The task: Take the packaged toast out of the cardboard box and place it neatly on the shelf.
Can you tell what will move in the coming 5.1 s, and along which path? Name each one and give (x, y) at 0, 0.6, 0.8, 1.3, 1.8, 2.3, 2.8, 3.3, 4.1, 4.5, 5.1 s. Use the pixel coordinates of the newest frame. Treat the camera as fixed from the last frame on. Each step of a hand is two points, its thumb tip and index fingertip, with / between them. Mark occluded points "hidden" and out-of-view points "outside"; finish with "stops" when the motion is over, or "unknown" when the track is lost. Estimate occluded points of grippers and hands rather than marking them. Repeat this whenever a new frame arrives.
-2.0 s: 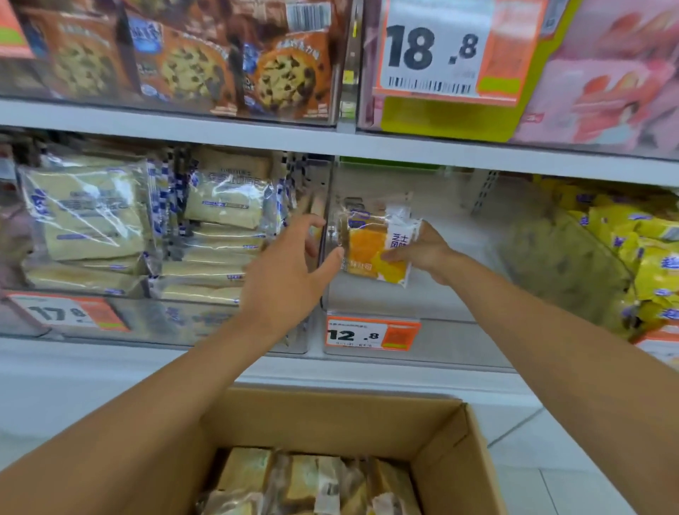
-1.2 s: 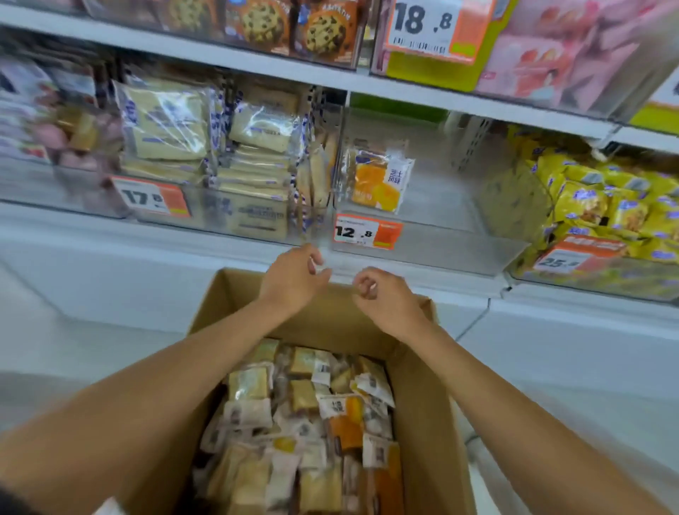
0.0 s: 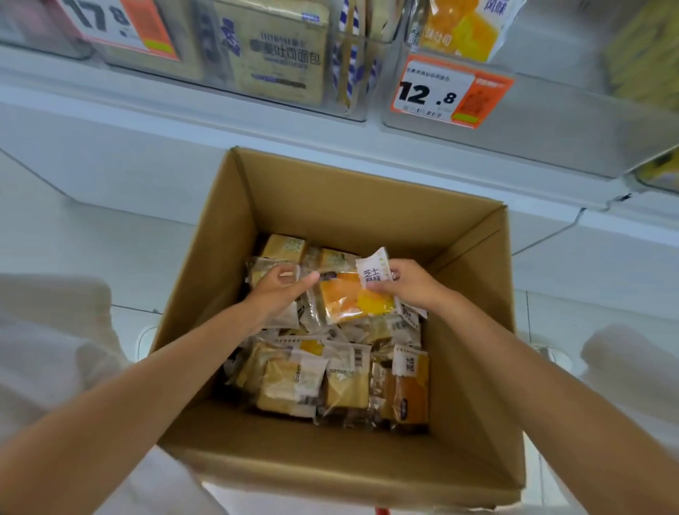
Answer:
orange toast packet: (352, 294) (293, 269) (289, 261) (362, 226) outside (458, 51) (451, 26) (459, 37) (446, 39) (462, 32) (462, 32)
orange toast packet: (401, 286) (395, 285) (365, 268) (372, 250) (550, 24) (462, 14) outside outside outside outside outside
orange toast packet: hidden hidden hidden hidden hidden hidden hidden hidden hidden (359, 306) (338, 296)
left hand: (319, 270)/(300, 272) (290, 270)/(285, 270) (288, 259)/(282, 259) (348, 213)/(356, 218) outside outside outside outside outside (444, 6)/(421, 5) (283, 290)/(276, 286)
right hand: (365, 287)/(367, 280) (392, 288)/(391, 285) (391, 252)/(381, 263) (364, 227)/(373, 206) outside (465, 55)/(508, 23) (433, 71)/outside (438, 71)/outside (436, 87)/outside (484, 26)/(487, 19) (338, 317)/(345, 294)

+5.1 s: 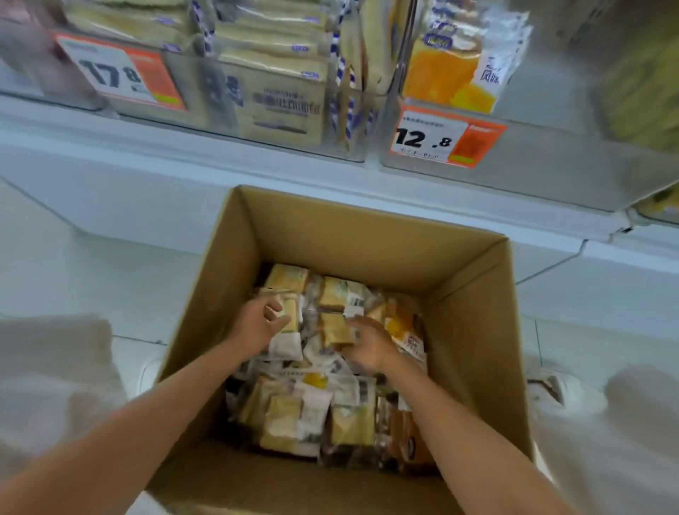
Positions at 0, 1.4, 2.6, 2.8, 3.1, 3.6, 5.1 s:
orange toast packet: (339, 328) (300, 310) (328, 288) (365, 277) (423, 224) outside (474, 33)
orange toast packet: (401, 327) (401, 318) (359, 327) (380, 295) (425, 239) (534, 40) (462, 88)
left hand: (285, 324)/(277, 319) (302, 312)/(296, 308) (349, 278)/(342, 294) (336, 237)/(353, 267) (397, 168)/(395, 207) outside (449, 42)/(444, 4)
right hand: (340, 350)/(347, 325) (379, 324)/(390, 314) (355, 305)/(343, 280) (374, 261)/(401, 202) (430, 179)/(471, 154) (536, 47)/(570, 7) (454, 55)/(478, 5)

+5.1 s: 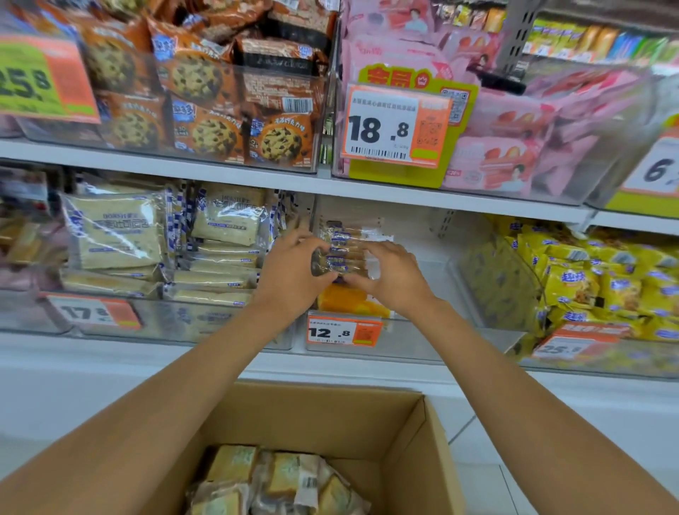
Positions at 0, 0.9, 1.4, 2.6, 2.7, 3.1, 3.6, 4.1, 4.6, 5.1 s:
orange toast packet: (221, 501) outside outside (252, 499) (226, 507) outside (244, 478) (264, 423) (306, 389) (375, 251)
orange toast packet: hidden hidden hidden hidden outside outside (273, 471) (303, 445) (320, 415) (382, 266)
left hand: (335, 272)/(329, 252) outside (250, 502)/(263, 506) outside/(231, 514) (215, 510)/(214, 504) (199, 510)/(202, 503) (238, 448)/(268, 457) (267, 473)/(276, 434) (290, 394)/(296, 386) (365, 264)/(346, 223)
right hand: (343, 275)/(355, 244) outside (286, 495)/(293, 473) (292, 501)/(296, 499) outside/(298, 514) outside (260, 488)/(254, 479) (321, 448)/(336, 426) (300, 398)/(339, 321) (388, 279)/(419, 246)

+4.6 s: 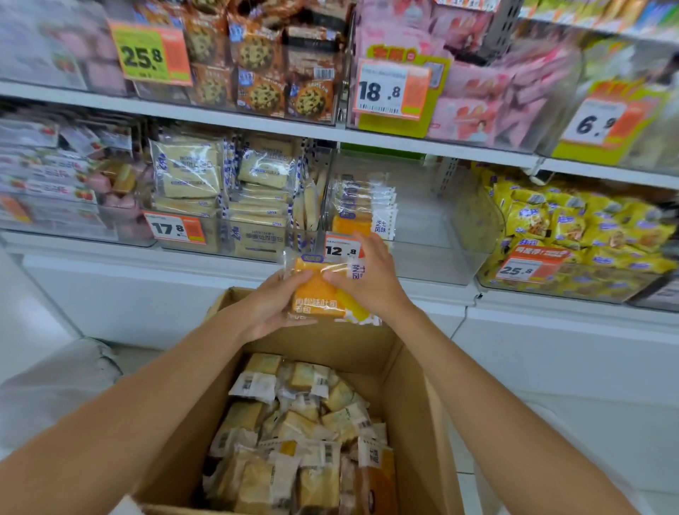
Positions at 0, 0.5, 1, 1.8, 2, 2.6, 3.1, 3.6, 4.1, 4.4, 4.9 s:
orange toast packet: (324, 285) (377, 196) (358, 228) (371, 216) hidden hidden hidden hidden hidden hidden hidden
orange toast packet: (333, 292) (380, 201) (357, 242) (363, 242) stops
orange toast packet: hidden hidden hidden hidden (249, 409) (296, 388) (296, 387) (267, 388) (262, 391) (277, 361) (280, 340)
orange toast packet: hidden hidden hidden (318, 471) (318, 471) (318, 471) (318, 471) (318, 471) (325, 417) (298, 361) (309, 358)
left hand: (314, 275)/(317, 277) (368, 198)/(356, 168) (346, 223)/(346, 212) (272, 379)/(271, 377) (261, 409)/(265, 402) (290, 389)/(286, 387) (288, 355)/(274, 353) (260, 385)/(259, 382) (259, 389)/(257, 387) (289, 346)/(299, 356) (282, 375)/(294, 349)
right hand: (321, 276)/(348, 234) (386, 210)/(409, 185) (369, 222)/(386, 211) (341, 389)/(343, 379) (348, 411)/(358, 403) (326, 365)/(335, 362) (293, 379)/(298, 373) (315, 431)/(311, 418) (321, 410)/(329, 406) (289, 364)/(283, 359) (327, 351)/(343, 342)

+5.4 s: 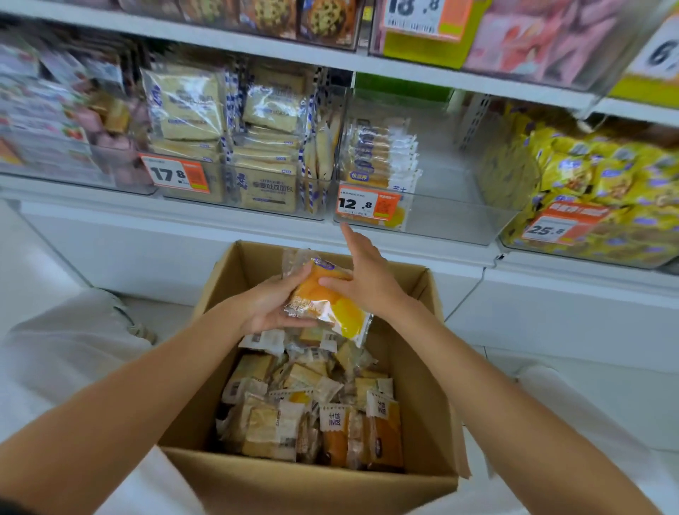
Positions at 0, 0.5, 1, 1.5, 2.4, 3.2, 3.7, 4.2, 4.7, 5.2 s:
orange toast packet: (321, 292) (390, 208) (462, 146) (436, 150) (433, 143) (437, 144) (437, 144) (437, 144) hidden hidden
orange toast packet: (331, 303) (395, 220) (463, 153) (436, 157) (433, 151) (438, 156) stops
orange toast packet: hidden hidden hidden hidden hidden hidden hidden (250, 366) (251, 364) (307, 333)
left hand: (317, 266)/(327, 284) (404, 203)/(383, 186) (408, 154)/(396, 132) (407, 156)/(396, 139) (408, 154)/(395, 132) (358, 159)/(344, 120) (358, 162)/(343, 123) (306, 280)/(299, 281) (275, 361)/(276, 358) (296, 337)/(302, 341)
right hand: (318, 283)/(340, 222) (380, 235)/(409, 203) (453, 158)/(478, 132) (430, 165)/(446, 134) (434, 163)/(448, 127) (387, 128)/(410, 131) (374, 156)/(396, 142) (352, 284)/(357, 278) (315, 380)/(326, 382) (322, 325)/(333, 325)

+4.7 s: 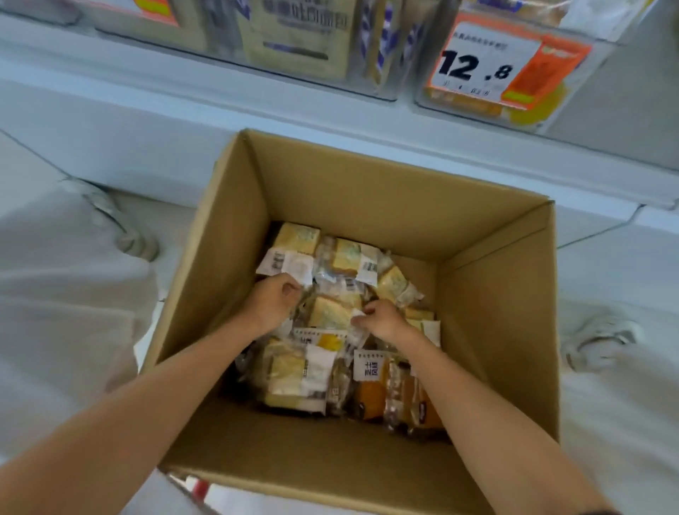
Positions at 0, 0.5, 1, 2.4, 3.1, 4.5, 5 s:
orange toast packet: (272, 308) (350, 286) (328, 292) (343, 250) outside outside outside
orange toast packet: hidden hidden hidden (394, 234) outside outside outside
left hand: (302, 299)/(303, 296) (332, 282)/(339, 286) (328, 297)/(322, 255) (325, 214)/(361, 239) outside (607, 5)/outside (309, 281)/(306, 277)
right hand: (349, 321)/(363, 325) (370, 270)/(381, 263) (329, 289)/(339, 235) (432, 243)/(434, 235) outside (646, 46)/outside (390, 297)/(394, 278)

